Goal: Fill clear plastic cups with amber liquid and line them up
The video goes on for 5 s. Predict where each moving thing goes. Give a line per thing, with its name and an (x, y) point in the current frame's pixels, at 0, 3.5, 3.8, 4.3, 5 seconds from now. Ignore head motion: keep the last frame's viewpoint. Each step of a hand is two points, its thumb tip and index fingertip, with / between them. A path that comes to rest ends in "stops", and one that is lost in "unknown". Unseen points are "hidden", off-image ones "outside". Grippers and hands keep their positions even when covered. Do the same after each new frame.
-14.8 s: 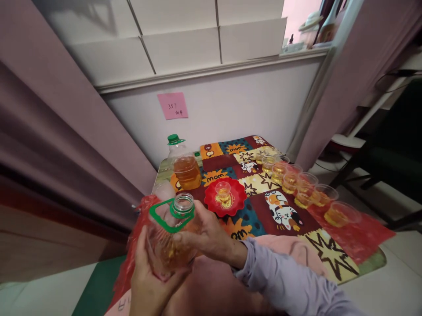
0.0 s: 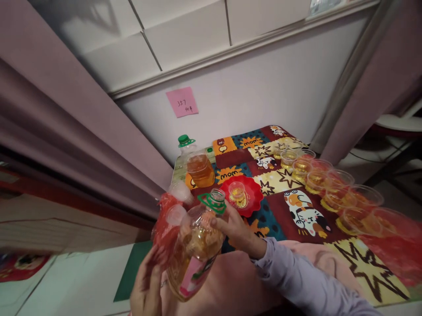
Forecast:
open plastic bottle with green handle and pink label: (196, 248) hidden (201, 269) (205, 270) (188, 255)
clear plastic cup: (175, 216) (175, 216) (180, 215) (180, 211) (242, 190)
right hand: (207, 222)/(205, 203) (189, 219)/(183, 215) (184, 221)/(186, 223) (181, 216)/(181, 214) (243, 194)/(241, 194)

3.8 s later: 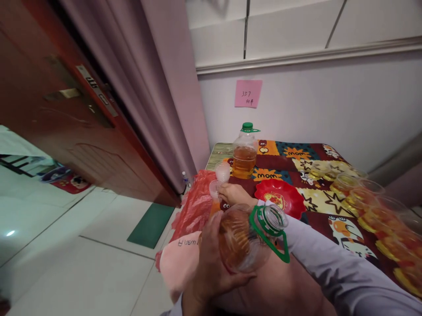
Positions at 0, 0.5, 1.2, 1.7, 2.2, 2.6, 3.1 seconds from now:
open plastic bottle with green handle and pink label: (245, 237) (247, 240) (234, 221) (234, 217) (235, 216) (242, 213) (243, 210)
clear plastic cup: (216, 190) (218, 186) (277, 191) (277, 191) (281, 191) (279, 191) (294, 199)
left hand: (252, 273)/(217, 216) (251, 273)/(221, 220) (242, 246)/(207, 198) (241, 242)/(210, 196) (244, 239)/(210, 194) (251, 238)/(219, 193) (253, 230)/(217, 186)
right hand: (219, 195)/(218, 198) (220, 189)/(219, 188) (280, 194)/(278, 194) (297, 196)/(300, 194) (282, 196)/(290, 180) (274, 193)/(282, 174) (256, 207)/(245, 186)

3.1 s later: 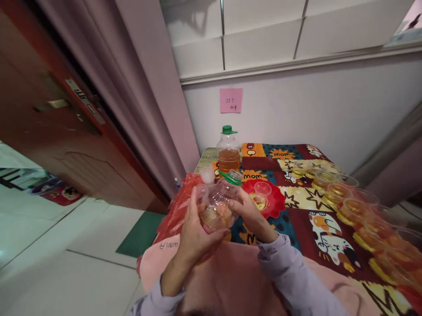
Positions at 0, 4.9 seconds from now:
left hand: (229, 227)/(195, 186) (183, 224)/(190, 212)
right hand: (224, 202)/(220, 185) (255, 186)/(245, 184)

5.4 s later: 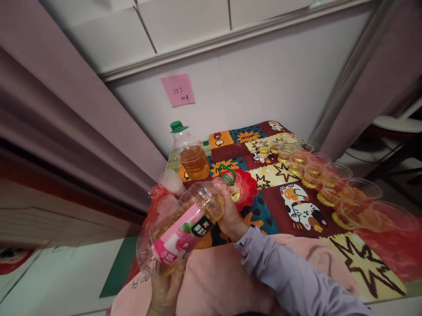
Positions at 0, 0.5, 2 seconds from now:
left hand: (157, 252)/(159, 237) (156, 252)/(159, 235) (158, 245)/(168, 228)

